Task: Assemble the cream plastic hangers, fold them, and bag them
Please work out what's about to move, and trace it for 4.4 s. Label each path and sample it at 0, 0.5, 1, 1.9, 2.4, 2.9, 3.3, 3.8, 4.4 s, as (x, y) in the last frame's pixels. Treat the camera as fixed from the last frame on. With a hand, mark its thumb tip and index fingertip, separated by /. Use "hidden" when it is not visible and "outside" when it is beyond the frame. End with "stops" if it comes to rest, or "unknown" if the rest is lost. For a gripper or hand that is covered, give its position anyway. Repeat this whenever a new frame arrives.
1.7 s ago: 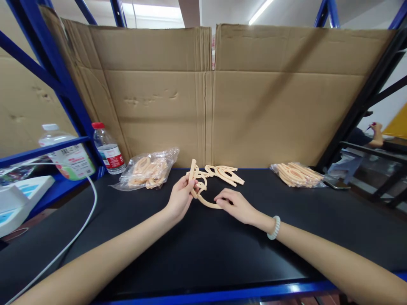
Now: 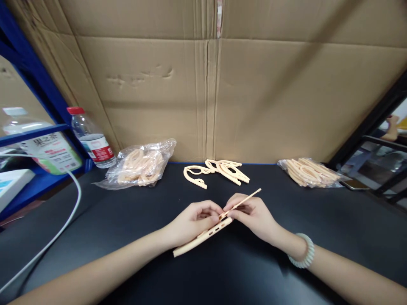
cream folding hanger body: (209, 232) (208, 238) (205, 243) (202, 216) (202, 228) (207, 229) (218, 211) (216, 217) (209, 208)
small cream hanger clip: (245, 200) (246, 208) (249, 221) (241, 196) (233, 203) (227, 210) (227, 207) (228, 204) (238, 201)
left hand: (224, 217)/(225, 219) (223, 218)/(219, 234) (224, 224)/(212, 238) (200, 186)/(212, 187) (208, 211)/(209, 180) (216, 207)/(217, 179) (225, 213)/(218, 189) (224, 217)/(221, 208) (216, 203)/(213, 200)
right hand: (227, 212)/(226, 213) (229, 211)/(227, 221) (233, 218)/(226, 230) (238, 208)/(235, 192) (241, 208)/(231, 196) (224, 218)/(214, 223) (223, 225)/(223, 218) (226, 218)/(218, 213) (238, 215)/(235, 211)

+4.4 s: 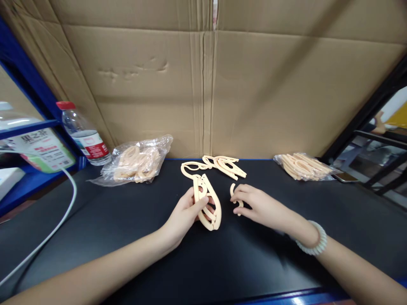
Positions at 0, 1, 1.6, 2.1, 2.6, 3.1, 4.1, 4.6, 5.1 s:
cream folding hanger body: (207, 202) (208, 203) (206, 203) (200, 201) (203, 202) (204, 203) (209, 204) (208, 202) (204, 223)
small cream hanger clip: (235, 195) (246, 184) stops
curved cream hanger arm: hidden (217, 189) (241, 197) (247, 192) (229, 193) (230, 190) stops
small cream hanger clip: hidden hidden hidden hidden hidden hidden hidden (244, 220) (247, 243)
cream hanger hook: hidden hidden (215, 197) (209, 195) (213, 198) (215, 199) (222, 236) (205, 231) (201, 244)
left hand: (213, 197)/(210, 195) (214, 197)/(212, 195) (208, 194)/(206, 197) (204, 190)/(202, 192) (205, 191)/(206, 192) (209, 191)/(208, 193) (217, 202)/(218, 194) (210, 202)/(215, 195) (214, 215)/(217, 214)
right hand: (235, 209)/(232, 205) (223, 218)/(218, 220) (228, 206)/(230, 213) (236, 202)/(234, 211) (233, 208)/(226, 214) (237, 201)/(222, 200) (229, 210)/(217, 197) (227, 198)/(222, 198) (221, 216)/(224, 234)

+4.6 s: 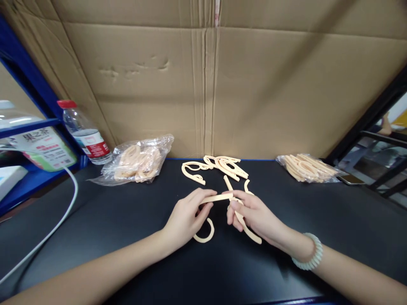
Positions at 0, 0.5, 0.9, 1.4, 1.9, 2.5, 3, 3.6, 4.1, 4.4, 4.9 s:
cream folding hanger body: (209, 203) (204, 225) (193, 220) (200, 221) (200, 214) (209, 208) (208, 200) (204, 205) (203, 205) (203, 204) (210, 199)
small cream hanger clip: (245, 224) (249, 248) (250, 224) (244, 191) stops
cream hanger hook: (205, 233) (201, 247) (193, 234) (212, 217) (215, 209) (231, 199) (231, 200) (226, 205) (225, 204) (237, 188) (221, 192)
left hand: (211, 204)/(216, 196) (215, 216)/(218, 216) (209, 201)/(207, 209) (205, 188)/(201, 198) (203, 185)/(198, 193) (209, 202)/(212, 188) (220, 218)/(222, 220) (212, 224)/(213, 229) (207, 225)/(214, 234) (218, 229)/(218, 230) (216, 218)/(217, 220)
right hand: (229, 200)/(223, 200) (222, 218)/(225, 237) (238, 201)/(238, 217) (249, 193)/(240, 192) (240, 206)/(227, 200) (225, 223)/(223, 219) (226, 221)/(226, 220) (220, 230)/(224, 228) (219, 236)/(223, 230) (232, 205)/(226, 200) (224, 204)/(216, 200)

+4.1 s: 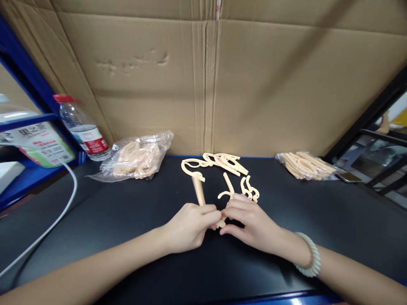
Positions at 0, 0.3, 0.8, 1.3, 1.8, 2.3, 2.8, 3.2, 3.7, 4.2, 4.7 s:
cream folding hanger body: (202, 202) (203, 201) (212, 196) (210, 185) (206, 184) (207, 184) (207, 182) (209, 182) (210, 187) (206, 194) (206, 194)
cream folding hanger body: (193, 167) (193, 167) (193, 167) (193, 167) (193, 167) (193, 167) (193, 167) (193, 167) (193, 167) (190, 174) (186, 177)
small cream hanger clip: (252, 188) (252, 188) (252, 188) (253, 190) (254, 192) (249, 188) (246, 180) stops
small cream hanger clip: (245, 187) (245, 187) (245, 187) (246, 190) (246, 192) (242, 188) (240, 179) stops
cream hanger hook: (225, 201) (237, 184) (220, 188) (223, 191) (222, 191) stops
left hand: (206, 221)/(214, 230) (218, 225)/(218, 226) (215, 214)/(217, 216) (211, 204)/(211, 201) (211, 205)/(209, 202) (211, 205)/(210, 203) (212, 206)/(211, 202) (212, 206)/(214, 201) (202, 194)/(211, 188) (188, 182)/(191, 173) (189, 187)/(186, 176)
right hand: (219, 231)/(222, 226) (231, 201)/(226, 197) (224, 201)/(215, 197) (229, 201)/(223, 195) (251, 206)/(244, 187) (245, 196)/(245, 196) (232, 208)/(224, 200) (232, 208)/(223, 200) (236, 199)/(228, 198) (236, 202)/(228, 204) (234, 207)/(227, 208)

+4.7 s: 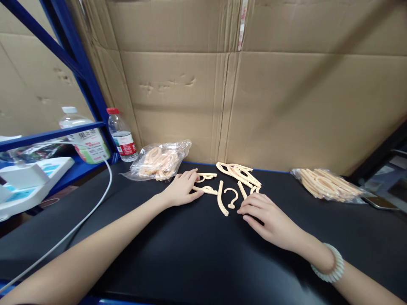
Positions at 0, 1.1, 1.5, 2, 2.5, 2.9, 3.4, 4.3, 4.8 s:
cream folding hanger body: (201, 182) (231, 200) (235, 211) (224, 211) (234, 216) (223, 238) (219, 247) (215, 247) (208, 224)
small cream hanger clip: hidden hidden hidden hidden (269, 188) (265, 209) (264, 220) (281, 262) (261, 190)
left hand: (203, 192)/(201, 182) (227, 209)/(222, 185) (233, 218)/(227, 210) (221, 197)/(217, 205) (234, 222)/(228, 225) (241, 222)/(232, 221) (238, 228)/(231, 244) (239, 227)/(232, 243) (231, 212)/(234, 213)
right hand: (246, 216)/(239, 216) (251, 201)/(243, 208) (248, 214)/(240, 213) (244, 212)/(248, 214) (253, 203)/(257, 199) (244, 218)/(244, 216) (243, 225)/(242, 233) (250, 232)/(243, 240) (264, 195)/(260, 179)

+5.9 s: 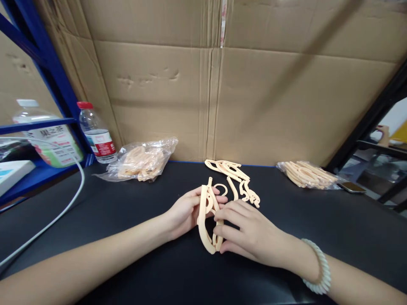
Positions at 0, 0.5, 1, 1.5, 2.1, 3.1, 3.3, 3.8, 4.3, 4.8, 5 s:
cream folding hanger body: (209, 219) (213, 216) (213, 209) (211, 205) (203, 198) (206, 200) (206, 200) (208, 201) (214, 211) stops
curved cream hanger arm: hidden (221, 204) (240, 203) (246, 199) (248, 178) (233, 191) stops
left hand: (212, 198)/(218, 192) (220, 200)/(225, 198) (219, 196)/(218, 208) (216, 193)/(217, 207) (207, 186)/(208, 201) (210, 186)/(209, 201) (210, 187)/(210, 202) (213, 189)/(213, 204) (224, 203)/(224, 206) (222, 206)/(224, 205) (219, 200)/(220, 201)
right hand: (218, 249)/(217, 237) (219, 236)/(222, 233) (227, 218)/(228, 225) (231, 214)/(231, 222) (245, 188)/(237, 187) (231, 205)/(227, 206) (233, 204)/(227, 204) (233, 205)/(226, 196) (226, 222)/(221, 214) (228, 217)/(218, 203) (230, 205)/(223, 197)

